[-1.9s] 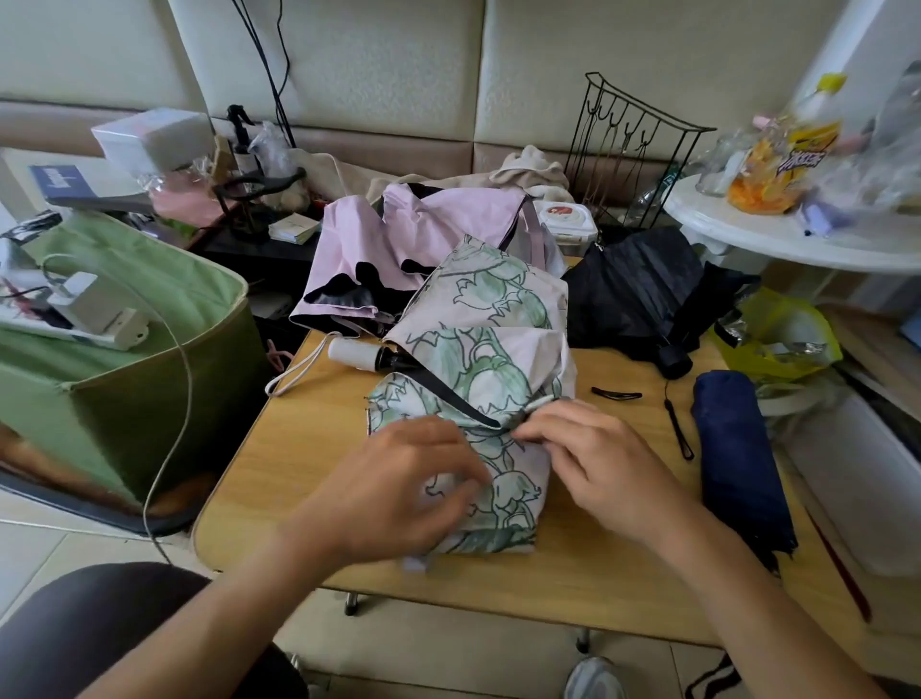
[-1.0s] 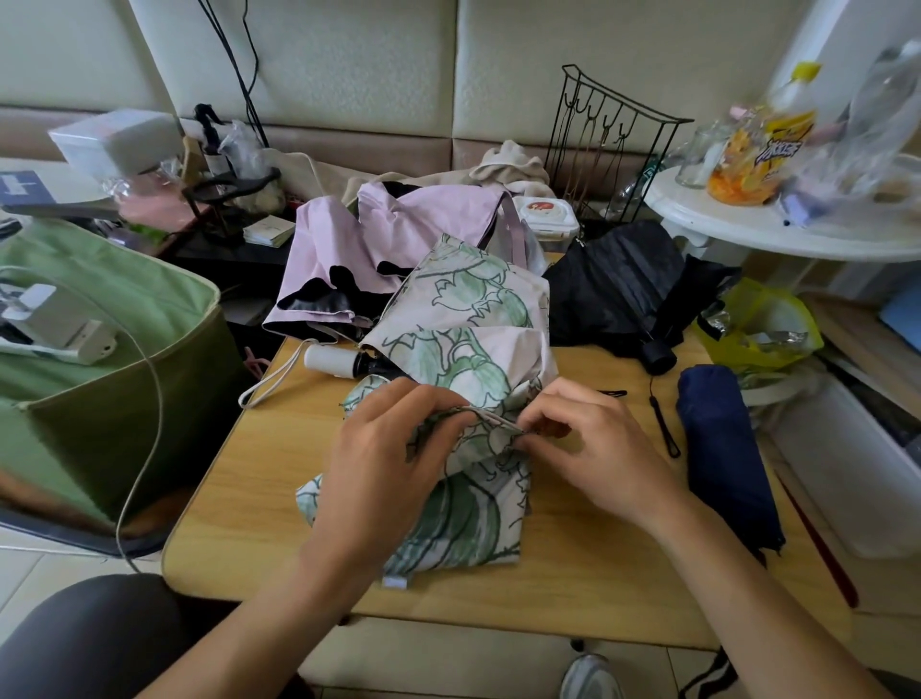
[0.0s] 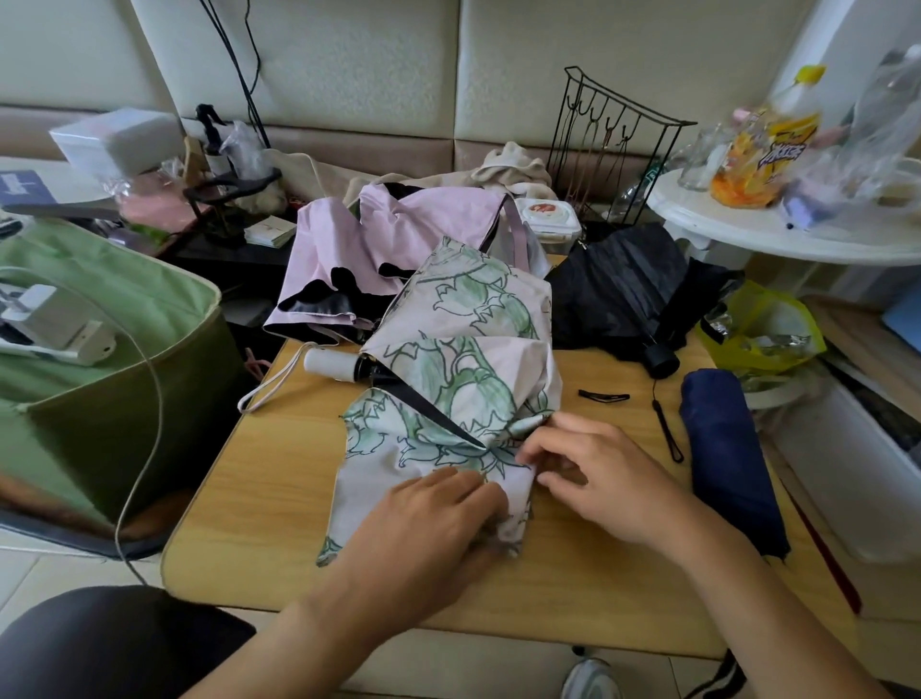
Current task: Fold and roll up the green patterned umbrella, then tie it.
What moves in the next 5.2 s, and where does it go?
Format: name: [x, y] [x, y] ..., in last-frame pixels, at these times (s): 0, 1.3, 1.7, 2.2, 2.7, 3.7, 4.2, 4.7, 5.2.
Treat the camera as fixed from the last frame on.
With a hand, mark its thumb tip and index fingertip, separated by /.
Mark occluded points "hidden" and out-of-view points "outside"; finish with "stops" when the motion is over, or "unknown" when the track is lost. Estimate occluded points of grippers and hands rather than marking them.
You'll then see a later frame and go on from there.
left hand: [510, 556]/[500, 522] [477, 471]/[473, 484] [470, 457]/[472, 475] [480, 494]/[475, 487] [388, 474]/[408, 407] [413, 547]/[407, 541] [441, 556]/[437, 520] [433, 582]/[435, 515] [384, 594]/[413, 515]
right hand: [537, 473]/[516, 463] [531, 456]/[524, 463] [488, 471]/[497, 459] [488, 481]/[493, 463] [504, 434]/[510, 440] [496, 571]/[487, 535] [474, 555]/[475, 534] [490, 558]/[476, 549] [553, 523]/[525, 528]

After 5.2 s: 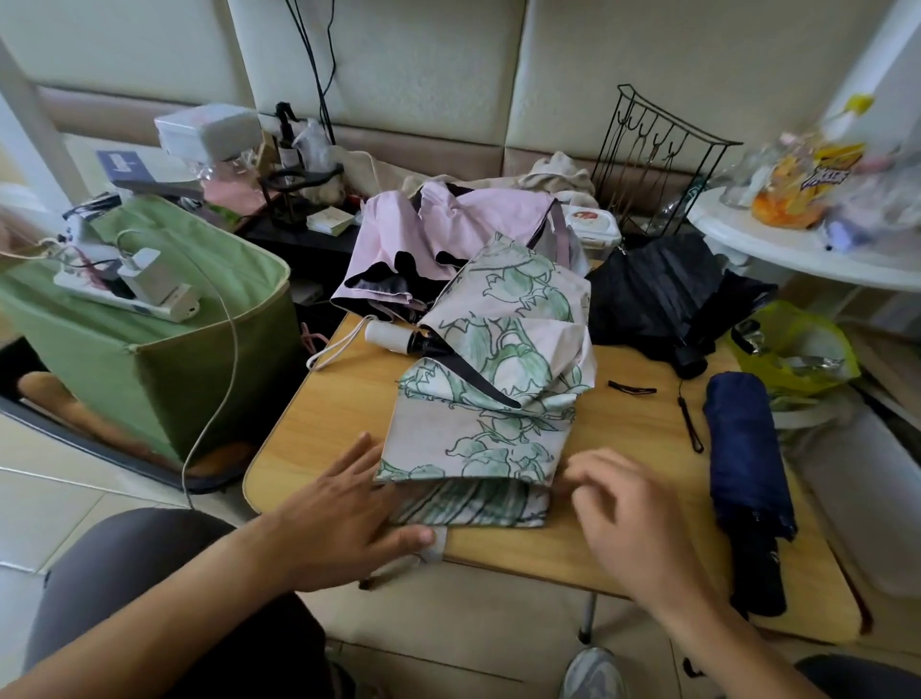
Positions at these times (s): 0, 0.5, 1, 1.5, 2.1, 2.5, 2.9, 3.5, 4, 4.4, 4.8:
left hand: [431, 524]/[457, 466] [398, 375]/[407, 386] [443, 406]/[434, 381] [478, 478]/[478, 412] [471, 396]/[479, 392] [508, 389]/[492, 353] [457, 332]/[454, 358] [449, 319]/[449, 348] [435, 303]/[443, 326] [441, 324]/[446, 323] [523, 390]/[519, 361]
right hand: [580, 485]/[555, 485] [481, 488]/[491, 497] [487, 469]/[483, 421] [492, 489]/[486, 420] [547, 399]/[534, 377] [522, 378]/[521, 377] [534, 384]/[550, 355] [561, 341]/[556, 343] [548, 354]/[550, 352] [533, 378]/[540, 365] [516, 405]/[524, 401]

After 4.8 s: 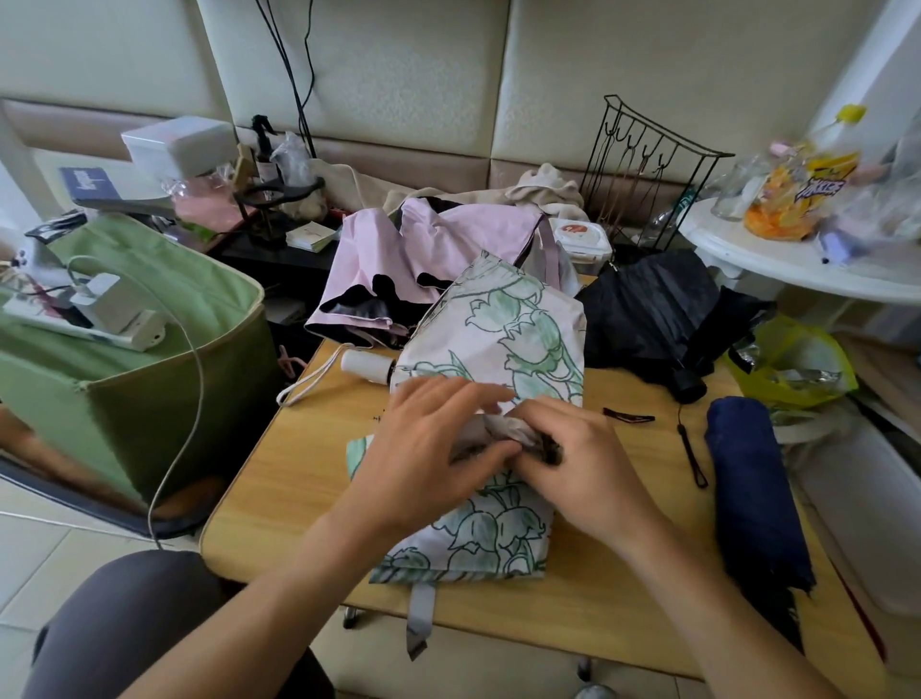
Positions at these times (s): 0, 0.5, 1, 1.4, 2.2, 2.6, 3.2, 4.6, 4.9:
left hand: [510, 433]/[506, 398] [515, 439]/[490, 417] [510, 434]/[489, 424] [509, 425]/[501, 400] [550, 478]/[537, 479] [555, 496]/[535, 508] [558, 513]/[532, 527] [521, 554]/[528, 546] [508, 507]/[518, 493]
right hand: [504, 445]/[512, 442] [522, 405]/[521, 413] [520, 415]/[528, 431] [518, 411]/[514, 423] [565, 497]/[507, 463] [554, 519]/[497, 484] [512, 487]/[476, 453] [538, 474]/[536, 471] [553, 436]/[575, 447]

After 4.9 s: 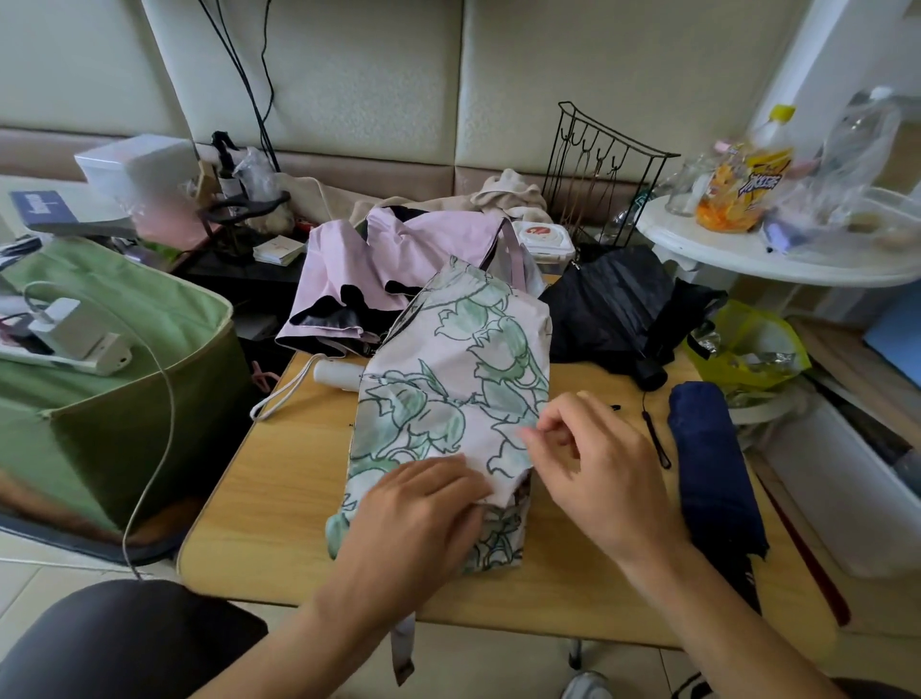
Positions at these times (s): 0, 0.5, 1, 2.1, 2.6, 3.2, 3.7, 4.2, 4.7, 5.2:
left hand: [481, 501]/[491, 486] [473, 467]/[474, 444] [452, 468]/[458, 451] [430, 453]/[415, 460] [455, 513]/[443, 427] [463, 510]/[451, 424] [412, 431]/[423, 426] [373, 396]/[406, 415] [391, 421]/[390, 413] [482, 417]/[468, 407]
right hand: [520, 429]/[542, 438] [494, 469]/[509, 447] [485, 466]/[494, 455] [480, 474]/[486, 483] [447, 517]/[457, 434] [516, 317]/[547, 287] [491, 445]/[496, 437] [496, 460]/[494, 457] [494, 499]/[478, 460] [487, 427]/[495, 410]

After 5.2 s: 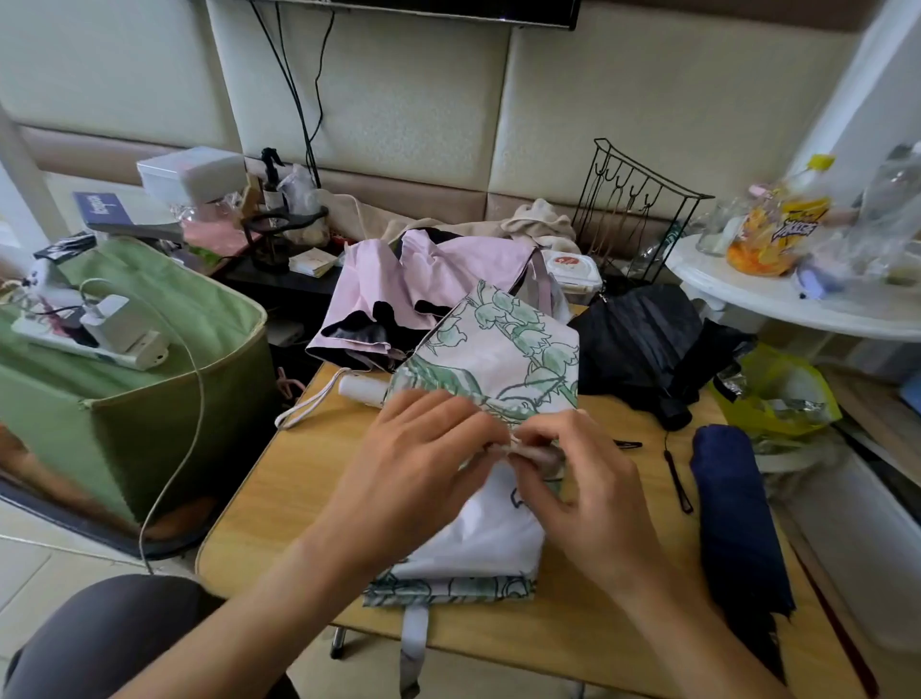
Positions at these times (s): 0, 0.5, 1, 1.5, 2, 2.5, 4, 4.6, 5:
left hand: [507, 445]/[493, 433] [519, 410]/[514, 410] [498, 405]/[497, 395] [515, 409]/[507, 395] [517, 408]/[518, 412] [522, 417]/[508, 416] [365, 503]/[425, 503] [425, 465]/[474, 470] [480, 551]/[489, 475]
right hand: [511, 454]/[519, 438] [533, 436]/[529, 426] [537, 425]/[530, 425] [539, 423]/[533, 419] [529, 423]/[532, 429] [533, 431]/[535, 424] [517, 534]/[505, 524] [496, 566]/[490, 565] [500, 549]/[495, 548]

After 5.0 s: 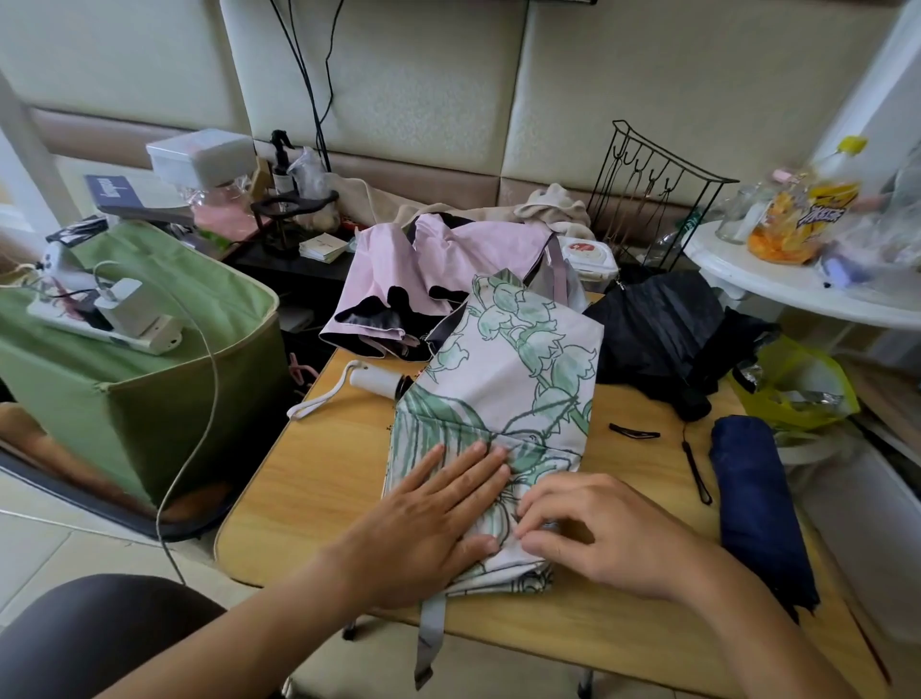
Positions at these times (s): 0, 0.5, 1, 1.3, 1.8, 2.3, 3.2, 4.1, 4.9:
white umbrella with green floral pattern: [489, 435] [491, 430] [493, 425] [496, 416] [498, 396] [497, 392] [513, 424] [509, 421] [508, 417]
left hand: [497, 539]/[506, 464] [540, 626]/[525, 544] [504, 490]/[478, 507] [527, 500]/[506, 466] [500, 396]/[500, 376] [490, 442]/[512, 417] [506, 551]/[538, 534] [512, 566]/[549, 508] [523, 513]/[559, 464]
right hand: [519, 537]/[513, 536] [545, 497]/[524, 506] [529, 538]/[525, 506] [536, 476]/[537, 473] [536, 471]/[511, 449] [572, 413]/[531, 402] [643, 300]/[590, 354] [552, 309]/[552, 292] [536, 312]/[536, 306]

